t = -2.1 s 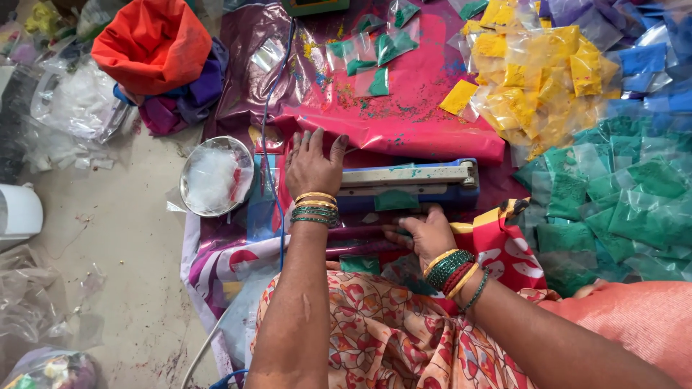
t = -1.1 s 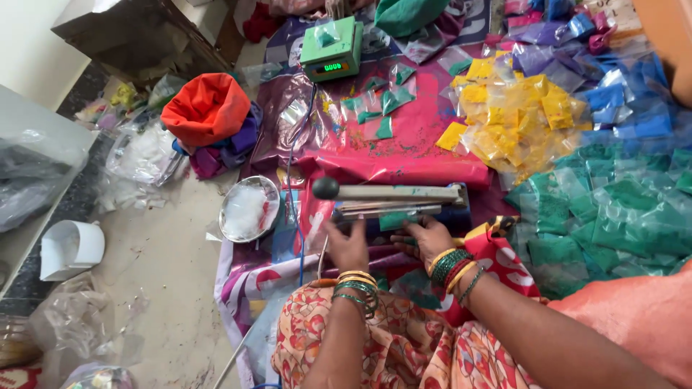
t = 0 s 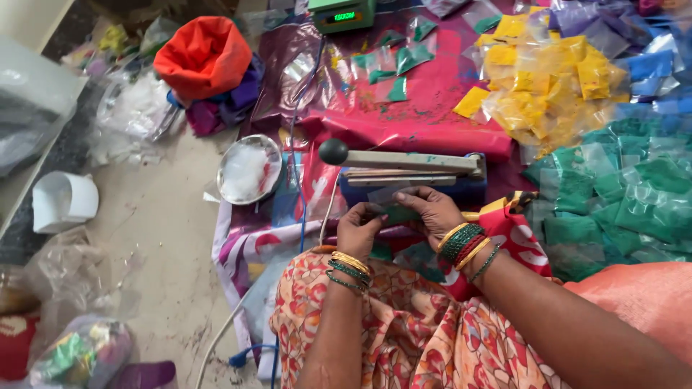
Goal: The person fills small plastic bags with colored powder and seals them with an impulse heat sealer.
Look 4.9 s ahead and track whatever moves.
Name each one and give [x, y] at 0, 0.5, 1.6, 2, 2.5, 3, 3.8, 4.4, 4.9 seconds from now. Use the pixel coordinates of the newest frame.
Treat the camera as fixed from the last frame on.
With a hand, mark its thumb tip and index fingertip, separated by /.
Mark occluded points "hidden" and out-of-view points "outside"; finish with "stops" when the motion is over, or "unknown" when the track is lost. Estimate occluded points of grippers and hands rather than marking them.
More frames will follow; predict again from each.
small bag of green powder: [396, 209] [389, 221] [414, 223] [462, 205] hidden hidden hidden hidden hidden
small bag of green powder: [397, 91] [397, 91] [397, 91] [397, 91] [397, 91] [382, 110] [405, 198] [411, 213] [418, 210]
left hand: [384, 216]/[381, 212] [372, 217]/[372, 216] [396, 224]/[397, 223] [380, 219]/[381, 216] [407, 219]/[412, 231] [431, 238]/[434, 256] [349, 203]/[387, 173] [388, 214]/[392, 209] [404, 215]/[409, 210]
right hand: [402, 196]/[400, 195] [408, 210]/[406, 209] [428, 216]/[432, 216] [474, 200]/[477, 196] [522, 144]/[536, 134] [384, 112]/[365, 99] [423, 197]/[415, 193] [414, 229]/[418, 209] [427, 207]/[430, 206]

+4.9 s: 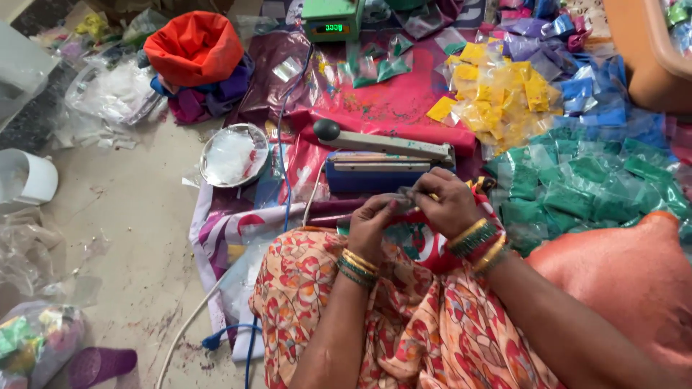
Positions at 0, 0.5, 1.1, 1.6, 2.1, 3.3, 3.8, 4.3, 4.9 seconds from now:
heat sealer lever with black knob: [383, 143] [383, 143] [383, 143] [386, 157] [388, 163] [394, 154] stops
small bag of green powder: [405, 201] [401, 206] [382, 196] [389, 185] [391, 184] [392, 191] [400, 193] [398, 203] [435, 196]
left hand: [394, 203]/[399, 199] [387, 196]/[392, 196] [340, 164]/[326, 163] [360, 104]/[331, 98] [356, 129]/[330, 120] [306, 157]/[287, 152] [386, 188]/[386, 193] [393, 195]/[390, 190] [352, 197]/[352, 197]
right hand: [416, 195]/[418, 194] [414, 193]/[414, 194] [395, 204]/[392, 204] [400, 189]/[397, 189] [403, 184]/[399, 188] [401, 202]/[403, 199] [410, 194]/[405, 194] [407, 195]/[404, 191] [446, 194]/[446, 195]

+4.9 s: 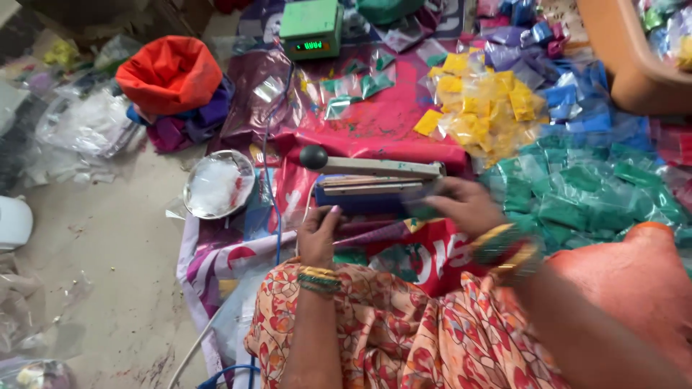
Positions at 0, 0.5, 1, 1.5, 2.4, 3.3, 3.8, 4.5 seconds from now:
small bag of green powder: [339, 106] [339, 106] [338, 103] [345, 94] [405, 207] [385, 199] [372, 210] [379, 204]
left hand: [338, 210]/[338, 210] [301, 202]/[318, 201] [267, 208]/[298, 201] [256, 208]/[284, 195] [395, 213]/[402, 207] [364, 195]/[376, 198] [323, 153]/[289, 138] [348, 136]/[316, 127]
right hand: [431, 201]/[431, 203] [496, 166]/[505, 153] [347, 112]/[344, 110] [362, 93]/[355, 86] [418, 218]/[417, 208] [391, 214]/[382, 206] [380, 210]/[377, 210] [385, 200]/[382, 198]

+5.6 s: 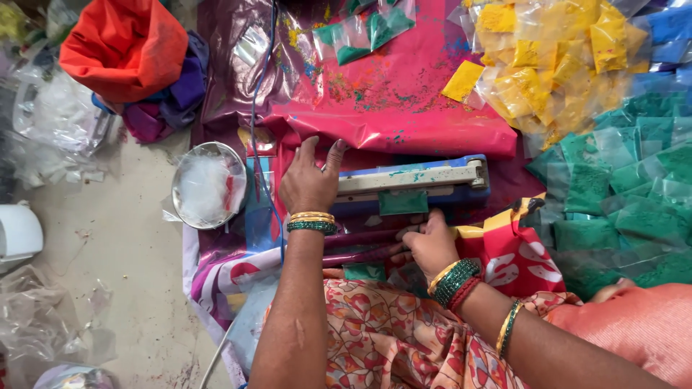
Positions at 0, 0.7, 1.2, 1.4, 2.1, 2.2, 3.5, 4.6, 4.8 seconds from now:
small bag of green powder: [402, 201] [404, 197] [404, 198] [404, 208] [495, 220] [564, 221] hidden hidden hidden
small bag of green powder: [389, 26] [389, 26] [389, 26] [389, 26] [389, 26] [389, 26] [386, 85] [404, 261] [395, 253]
left hand: [342, 144]/[314, 138] [369, 207]/[366, 205] [388, 189]/[383, 182] [388, 207]/[382, 201] [352, 257]/[350, 253] [340, 265]/[336, 260] [339, 260]/[329, 255] [376, 242]/[383, 241] [371, 232]/[377, 233]
right hand: [404, 237]/[411, 219] [415, 199]/[413, 202] [421, 195]/[412, 194] [415, 199]/[410, 194] [518, 223]/[517, 211] [576, 221]/[583, 210] [401, 84]/[397, 74] [413, 277]/[409, 234] [400, 256]/[394, 243]

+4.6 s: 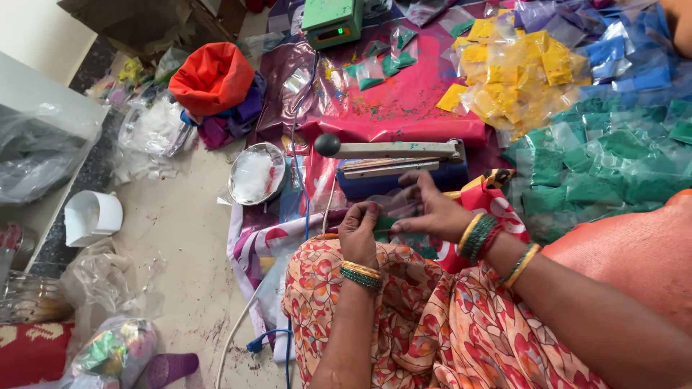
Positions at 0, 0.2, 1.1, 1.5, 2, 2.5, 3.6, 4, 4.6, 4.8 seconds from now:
heat sealer lever with black knob: [389, 149] [389, 149] [386, 160] [387, 161] [388, 154] [390, 168] [399, 168] [397, 169] [389, 159] [389, 159]
small bag of green powder: [393, 212] [388, 213] [385, 201] [382, 203] [382, 202] [394, 195] stops
left hand: [373, 205]/[379, 206] [370, 200]/[375, 201] [335, 135]/[311, 119] [345, 132]/[324, 123] [347, 108]/[336, 102] [345, 146]/[334, 142] [341, 151]/[338, 151] [350, 149]/[338, 155] [373, 199]/[375, 201] [389, 196]/[389, 199]
right hand: [399, 222]/[398, 192] [392, 218]/[388, 210] [392, 201]/[390, 199] [387, 203]/[389, 202] [387, 200]/[388, 202] [398, 191]/[397, 191] [412, 217]/[419, 202] [407, 211]/[408, 201] [414, 196]/[409, 199] [413, 195]/[409, 196]

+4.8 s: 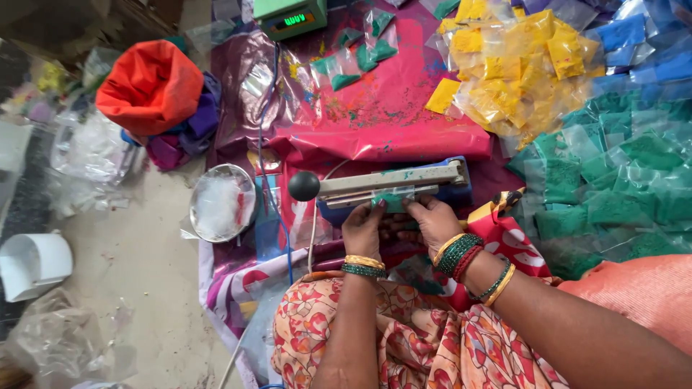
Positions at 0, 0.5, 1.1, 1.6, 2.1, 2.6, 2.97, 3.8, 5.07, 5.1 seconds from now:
small bag of green powder: [390, 201] [392, 201] [387, 229] [398, 272] [418, 292] [412, 307] stops
small bag of green powder: [365, 262] [365, 262] [365, 262] [365, 262] [365, 262] [365, 262] [365, 262] [378, 250] [404, 253] [404, 254]
left hand: [380, 202]/[381, 205] [387, 208]/[384, 206] [383, 216]/[380, 211] [397, 243]/[392, 228] [428, 261]/[419, 244] [339, 237]/[331, 225] [350, 240]/[341, 224] [364, 235]/[342, 218] [391, 241]/[391, 234] [391, 241]/[391, 234]
right hand: [407, 200]/[402, 200] [408, 195]/[401, 191] [402, 224]/[398, 220] [419, 220]/[421, 195] [446, 239]/[434, 239] [449, 260]/[436, 255] [445, 260]/[434, 253] [412, 258]/[398, 223] [403, 232]/[400, 229] [403, 233]/[400, 230]

